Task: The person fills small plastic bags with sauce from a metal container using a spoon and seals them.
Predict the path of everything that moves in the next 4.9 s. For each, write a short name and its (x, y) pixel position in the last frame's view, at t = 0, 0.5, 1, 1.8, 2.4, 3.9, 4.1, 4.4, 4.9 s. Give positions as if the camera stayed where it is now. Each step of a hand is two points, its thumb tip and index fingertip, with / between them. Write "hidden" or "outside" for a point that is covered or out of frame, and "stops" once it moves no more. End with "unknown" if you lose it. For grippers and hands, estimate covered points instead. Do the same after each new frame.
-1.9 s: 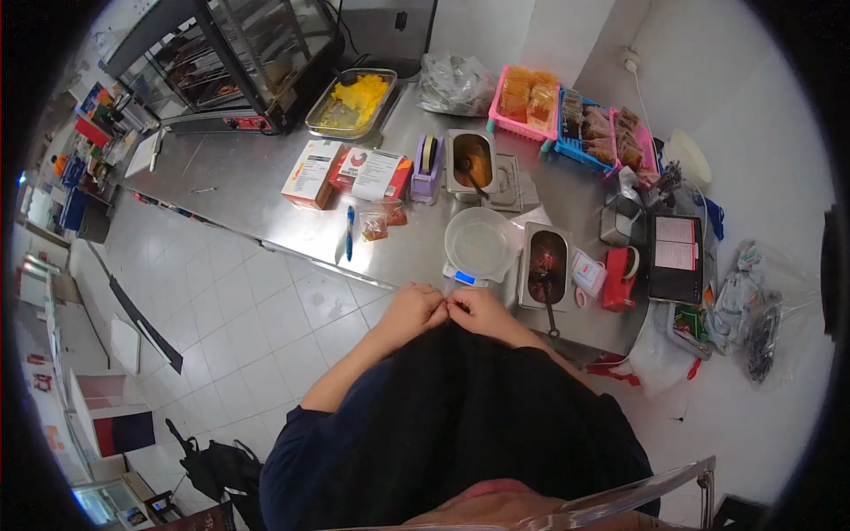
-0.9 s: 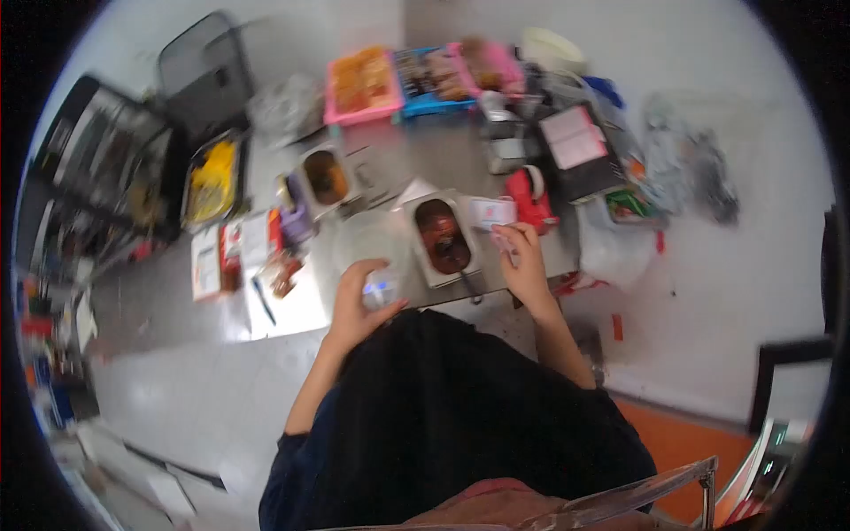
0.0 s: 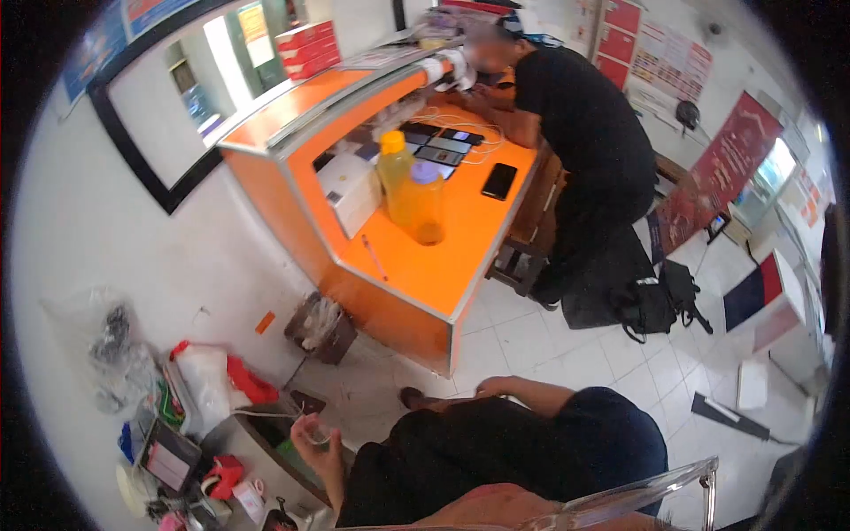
small clear plastic bag: (316, 433) (395, 324) hidden hidden hidden hidden hidden hidden hidden
left hand: (337, 429)/(303, 418) (419, 327)/(390, 306) (402, 285)/(388, 286) (389, 306)/(379, 308) (374, 333)/(378, 327) (386, 310)/(377, 310) (386, 314)/(375, 315) (383, 317)/(369, 317) (387, 304)/(373, 305)
right hand: (480, 403)/(481, 400) (534, 375)/(534, 380) (518, 168)/(518, 163) (510, 161)/(511, 159) (510, 164)/(512, 161) (510, 158)/(512, 158) (511, 159)/(513, 158) (516, 161)/(517, 161) (534, 172)/(536, 167)

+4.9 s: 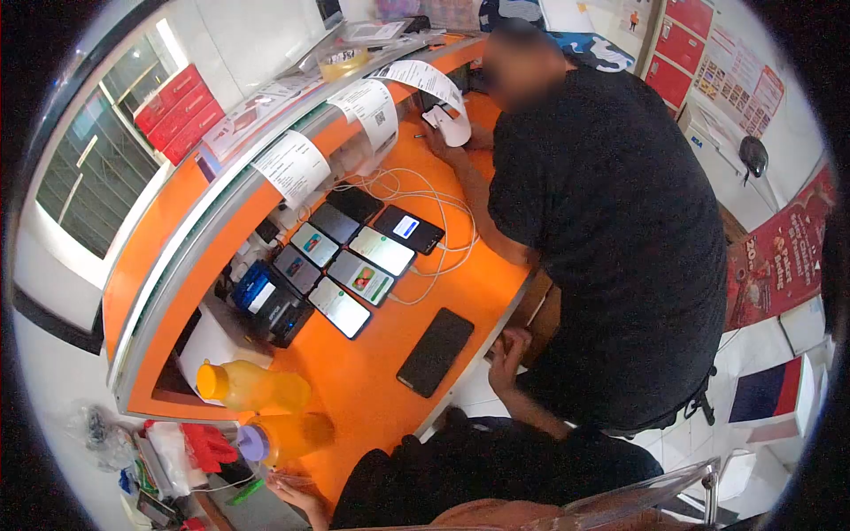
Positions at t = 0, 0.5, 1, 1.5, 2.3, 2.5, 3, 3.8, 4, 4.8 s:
left hand: (278, 482)/(268, 473) (273, 478)/(275, 464) outside outside outside outside outside stops
right hand: (498, 341)/(505, 332) (492, 448)/(492, 444) (391, 516)/(395, 510) outside outside outside outside outside outside outside

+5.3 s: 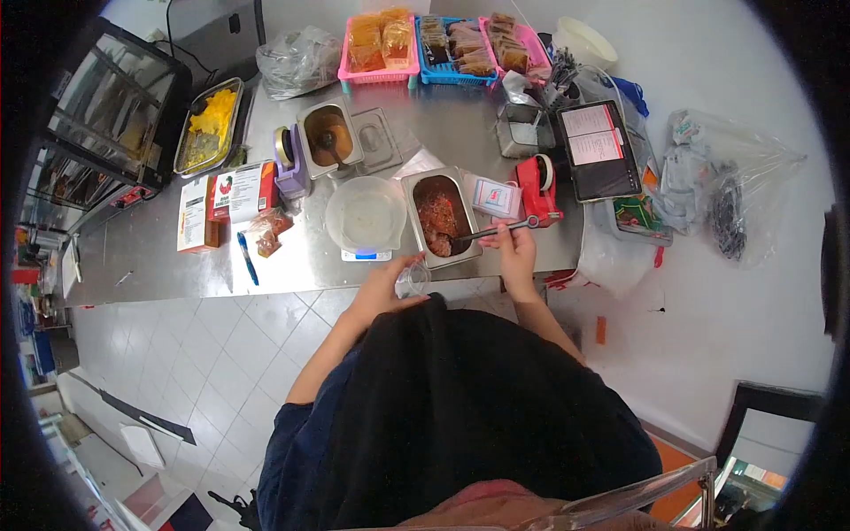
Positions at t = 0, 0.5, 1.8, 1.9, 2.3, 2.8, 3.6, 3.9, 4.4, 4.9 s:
small clear plastic bag: (413, 280) (428, 228) (438, 212) (438, 213) (436, 210) (428, 215) (357, 241) (348, 254) (340, 253) (392, 222)
black long-handled spoon: (486, 232) (511, 196) (459, 179) (458, 185) (454, 218) (460, 236) (480, 221) (470, 232) (480, 224) (503, 193)
left hand: (425, 297)/(419, 255) (446, 247)/(431, 213) (456, 230)/(437, 195) (457, 230)/(437, 194) (457, 225)/(434, 192) (449, 224)/(428, 196) (383, 249)/(360, 221) (369, 264)/(345, 238) (360, 264)/(338, 239) (414, 238)/(394, 201)
right hand: (502, 225)/(496, 223) (556, 189)/(549, 187) (456, 173)/(455, 163) (452, 190)/(452, 181) (456, 227)/(449, 216) (474, 256)/(455, 239) (491, 219)/(490, 217) (477, 228)/(474, 227) (501, 216)/(494, 216) (547, 196)/(539, 190)

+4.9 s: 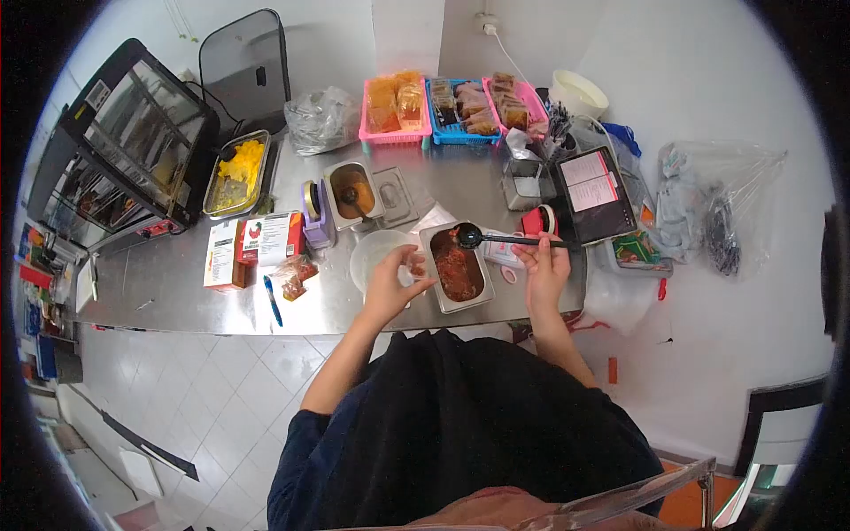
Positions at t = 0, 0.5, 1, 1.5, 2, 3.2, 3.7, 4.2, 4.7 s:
small clear plastic bag: (413, 267) (435, 258) (433, 256) (421, 259) (332, 319) (401, 277) stops
black long-handled spoon: (509, 239) (489, 284) (485, 279) (500, 242) (476, 275) (458, 286) (466, 255) (452, 290) (450, 297)
left hand: (432, 282)/(415, 249) (450, 272)/(431, 236) (451, 271)/(430, 234) (442, 276)/(419, 237) (351, 319)/(323, 303) (418, 288)/(394, 257) stops
right hand: (546, 239)/(539, 234) (496, 290)/(494, 287) (493, 293)/(494, 288) (538, 246)/(534, 240) (481, 275)/(479, 272) (476, 296)/(473, 290) (502, 251)/(495, 246) (469, 297)/(469, 290) (466, 306)/(463, 300)

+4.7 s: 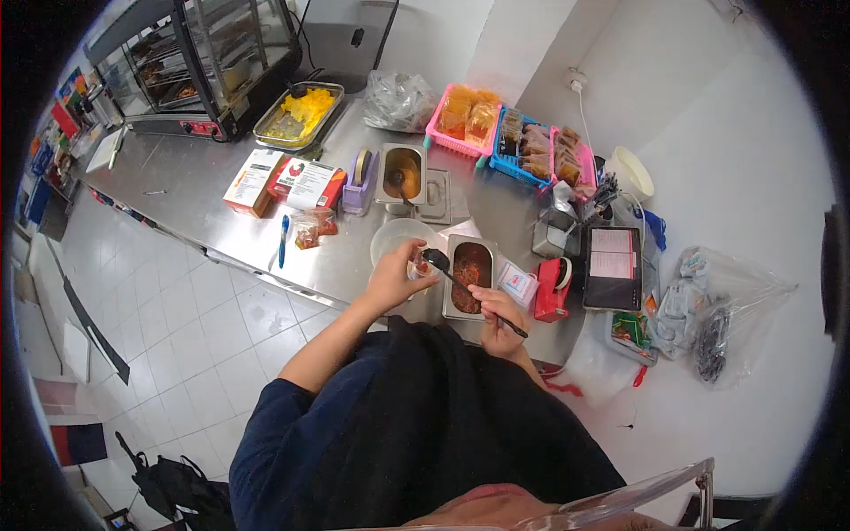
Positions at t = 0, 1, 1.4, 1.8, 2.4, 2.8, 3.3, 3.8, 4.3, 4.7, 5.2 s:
small clear plastic bag: (424, 264) (409, 248) (393, 257) (388, 261) (382, 261) (324, 246) (301, 233) stops
black long-handled spoon: (474, 292) (508, 291) (497, 298) (485, 315) stops
small clear plastic bag: hidden hidden hidden hidden hidden hidden hidden hidden (466, 332) (469, 384) (443, 359)
left hand: (436, 281)/(423, 244) (423, 262)/(409, 227) (393, 270)/(384, 236) (371, 284)/(361, 241) (376, 259)/(381, 255) (318, 236)/(319, 228) (310, 273)/(293, 248) (315, 370)/(296, 359) (463, 380)/(455, 373) (473, 389)/(463, 387) (440, 372)/(435, 379)
right hand: (483, 308)/(483, 301) (521, 297)/(520, 291) (509, 303)/(507, 291) (549, 300)/(534, 285) (559, 291)/(543, 279) (552, 293)/(536, 285) (489, 229)/(490, 226) (459, 218)/(459, 211) (463, 321)/(461, 318) (466, 382)/(461, 377) (456, 352)/(464, 347)

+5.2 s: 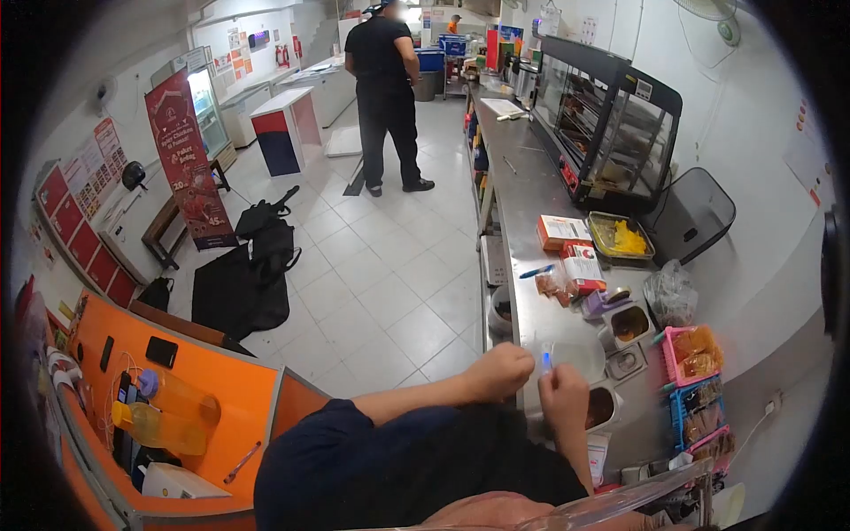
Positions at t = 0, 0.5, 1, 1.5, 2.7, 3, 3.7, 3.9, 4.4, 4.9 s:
black long-handled spoon: (566, 425) (566, 425) (566, 425) (608, 415) (585, 428) (594, 437) (621, 434) (651, 420) (675, 399) (666, 398)
small clear plastic bag: (538, 370) (554, 379) (528, 361) (545, 399) (544, 401) (544, 401) (575, 376) (596, 387) (613, 399) (614, 399)
left hand: (524, 376)/(518, 372) (546, 385)/(564, 361) (534, 378)/(547, 348) (537, 413)/(564, 391) (535, 415)/(566, 389) (536, 415)/(563, 392) (574, 396)/(591, 367) (590, 403)/(607, 375) (607, 413)/(623, 388) (610, 414)/(623, 388)
right hand: (548, 379)/(553, 383) (550, 384)/(555, 357) (607, 435)/(606, 415) (606, 409)/(607, 409) (583, 422)/(585, 418) (600, 436)/(598, 434) (632, 446)/(632, 443) (667, 430)/(666, 426) (669, 395)/(672, 393) (657, 396)/(662, 393)

